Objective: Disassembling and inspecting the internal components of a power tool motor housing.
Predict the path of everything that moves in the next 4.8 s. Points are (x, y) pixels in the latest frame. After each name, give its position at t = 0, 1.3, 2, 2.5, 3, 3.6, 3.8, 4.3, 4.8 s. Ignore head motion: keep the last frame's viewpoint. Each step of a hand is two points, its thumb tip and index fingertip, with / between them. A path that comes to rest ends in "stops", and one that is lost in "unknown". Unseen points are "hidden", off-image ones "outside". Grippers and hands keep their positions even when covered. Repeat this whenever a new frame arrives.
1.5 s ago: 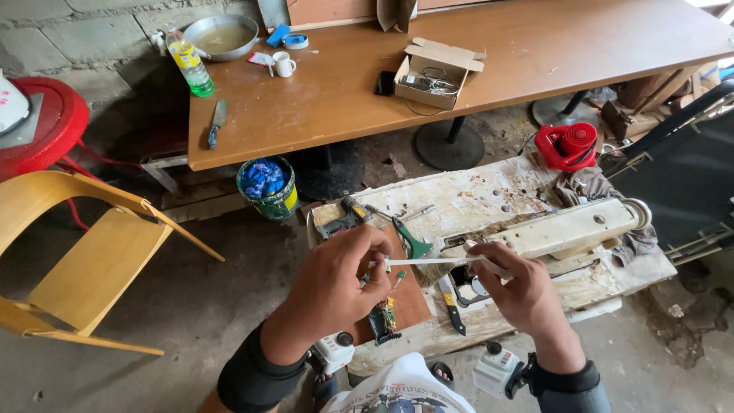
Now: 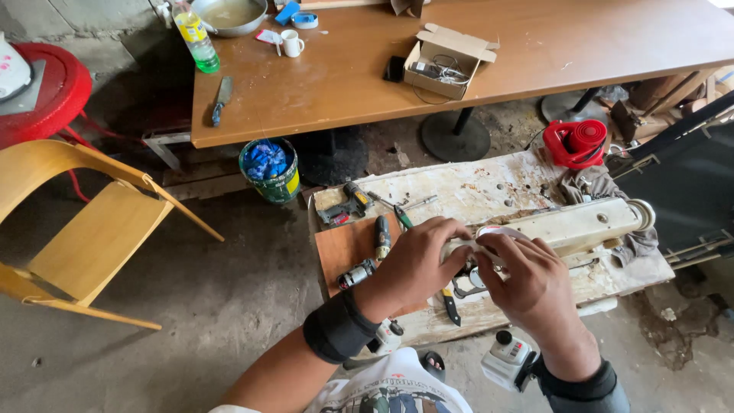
roll of white tape: (500, 239) (489, 233) (477, 230) (465, 229) (472, 209) (438, 207) (427, 189) stops
strip of white tape: (458, 244) (448, 265) (448, 309) (417, 281) (386, 253) (352, 226) (384, 253) (440, 247) (422, 264)
small green circuit board on thin wires: (402, 261) (402, 261) (402, 261) (402, 261) (402, 261) (402, 261) (402, 261) (402, 261) (396, 240)
left hand: (469, 251)/(464, 238) (463, 261)/(459, 251) (450, 245)/(448, 251) (449, 255)/(448, 243) (390, 202)/(387, 199) (357, 231)/(352, 224) (377, 228)/(368, 212) (402, 230)/(395, 218) (378, 263)/(373, 263)
right hand: (478, 256)/(484, 241) (470, 265)/(472, 256) (458, 256)/(458, 250) (459, 254)/(459, 242) (469, 217)/(483, 200) (428, 216)/(439, 197) (407, 224)/(401, 218) (429, 227)/(429, 222) (425, 260)/(427, 257)

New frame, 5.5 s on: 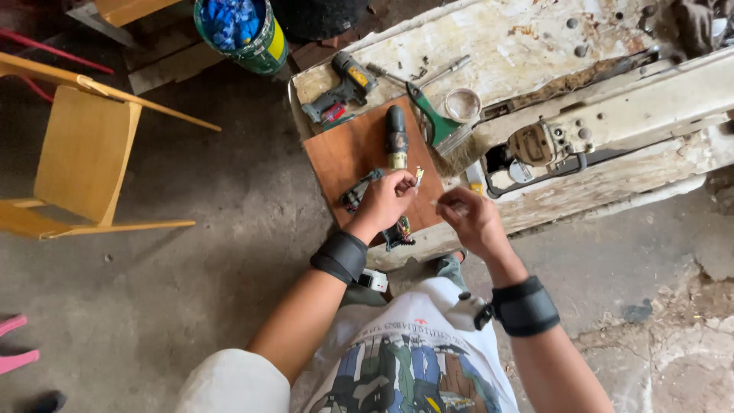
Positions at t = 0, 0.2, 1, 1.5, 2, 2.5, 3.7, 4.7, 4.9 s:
strip of white tape: (435, 205) (418, 199) (414, 196) (414, 196) (415, 197) (425, 194) (417, 167) (429, 208) (425, 205)
small green circuit board on thin wires: (419, 173) (421, 179) (420, 186) (423, 188) (423, 189) (412, 185) (418, 187) (429, 183) (423, 186)
left hand: (416, 189)/(414, 184) (417, 197)/(415, 188) (415, 197)/(414, 192) (413, 196)/(410, 190) (411, 199)/(410, 196) (412, 198)/(407, 196) (409, 201)/(406, 194) (426, 243)/(418, 234) (415, 197)/(410, 185)
right hand: (440, 210)/(443, 205) (427, 199)/(429, 194) (424, 197)/(428, 193) (423, 196)/(423, 193) (423, 196)/(420, 194) (432, 193)/(439, 181) (423, 197)/(421, 198) (429, 190)/(431, 193) (425, 192)/(425, 197)

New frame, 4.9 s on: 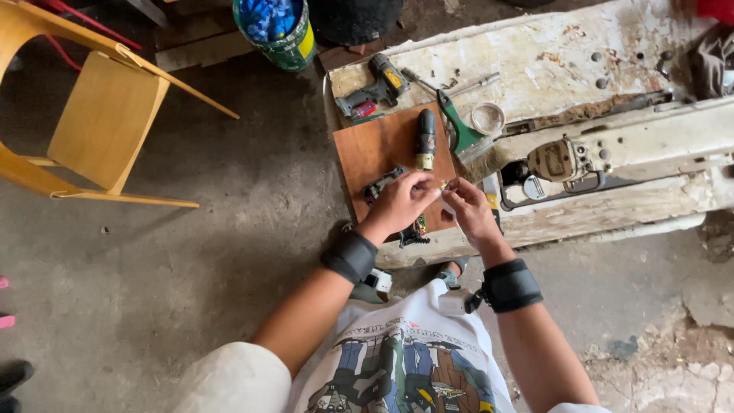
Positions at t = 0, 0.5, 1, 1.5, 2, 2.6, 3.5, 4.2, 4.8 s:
strip of white tape: (445, 202) (435, 190) (438, 190) (438, 189) (436, 191) (436, 192) (439, 196) (441, 192) (439, 211)
left hand: (438, 191)/(433, 181) (437, 178)/(433, 180) (437, 187)/(436, 186) (435, 190)/(433, 186) (435, 189)/(432, 184) (436, 198)/(435, 190) (435, 221)/(441, 206) (439, 195)/(436, 184) (440, 198)/(435, 195)
right hand: (445, 191)/(444, 196) (440, 195)/(439, 196) (440, 194)/(440, 196) (441, 192)/(444, 188) (437, 197)/(440, 190) (441, 197)/(443, 197) (444, 191)/(440, 192) (436, 201)/(436, 190) (438, 205)/(457, 183)

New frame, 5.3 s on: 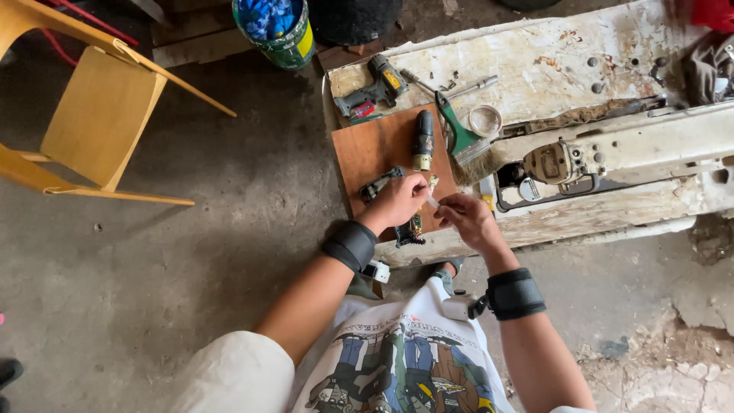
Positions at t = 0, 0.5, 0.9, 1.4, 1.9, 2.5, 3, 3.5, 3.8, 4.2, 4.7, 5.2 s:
strip of white tape: (432, 202) (429, 200) (428, 197) (426, 194) (425, 195) (428, 200) (431, 204) (436, 217) (437, 228) (436, 223) (434, 207) (427, 196)
small green circuit board on thin wires: (434, 180) (434, 184) (433, 180) (432, 180) (438, 188) (443, 187) (448, 187) (447, 189) (447, 190) (442, 182) (431, 177) (431, 182)
left hand: (428, 189)/(422, 190) (425, 194)/(426, 194) (426, 190)/(423, 189) (426, 191)/(423, 187) (429, 197)/(427, 190) (426, 204)/(422, 199) (422, 214)/(425, 210) (424, 199)/(422, 198) (434, 197)/(430, 193) (430, 194)/(427, 193) stops
right hand: (441, 209)/(439, 206) (437, 205)/(436, 203) (436, 205)/(436, 201) (431, 199)/(434, 195) (425, 207)/(426, 207) (433, 200)/(432, 202) (438, 194)/(430, 201) (434, 201)/(430, 199) (433, 203)/(437, 188) (429, 206)/(433, 199) (440, 201)/(445, 187) (427, 201)/(430, 200)

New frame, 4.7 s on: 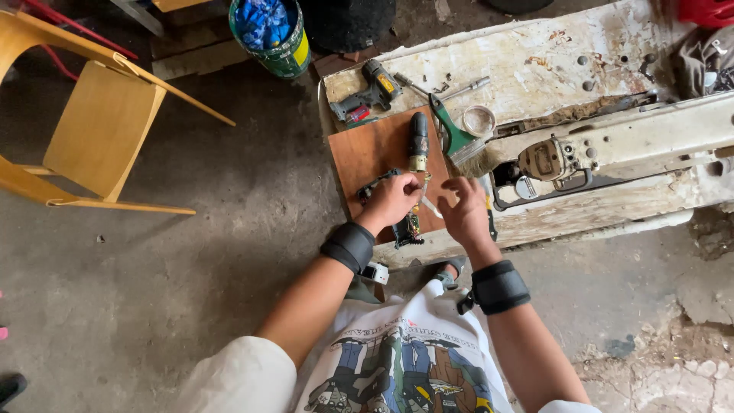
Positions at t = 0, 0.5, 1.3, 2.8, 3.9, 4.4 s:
left hand: (423, 191)/(418, 190) (424, 192)/(419, 191) (421, 209)/(416, 207) (423, 187)/(421, 188) (424, 200)/(419, 195) (421, 189)/(415, 187)
right hand: (436, 201)/(441, 187) (424, 201)/(426, 200) (429, 198)/(426, 200) (426, 203)/(427, 204) (424, 208)/(426, 207) (437, 202)/(439, 192)

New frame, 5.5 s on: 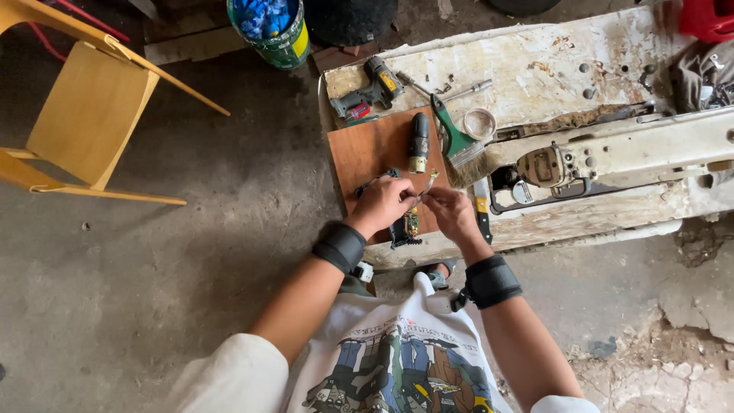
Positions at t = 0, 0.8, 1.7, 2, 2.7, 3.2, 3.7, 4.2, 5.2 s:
small green circuit board on thin wires: (435, 174) (437, 187) (437, 176) (432, 173) (422, 171) (415, 174) (427, 173) (423, 170) (430, 173)
left hand: (418, 201)/(411, 195) (419, 212)/(420, 208) (423, 193)/(416, 189) (428, 187)/(425, 183) (422, 183)/(417, 184) (421, 198)/(420, 189) (419, 201)/(418, 196) (415, 194)/(411, 192) (415, 202)/(414, 196)
right hand: (425, 198)/(425, 196) (428, 200)/(421, 197) (428, 198)/(425, 197) (422, 200)/(420, 199) (423, 203)/(424, 201) (422, 204)/(423, 203) (425, 202)/(424, 201) (435, 199)/(438, 186) (421, 204)/(422, 201)

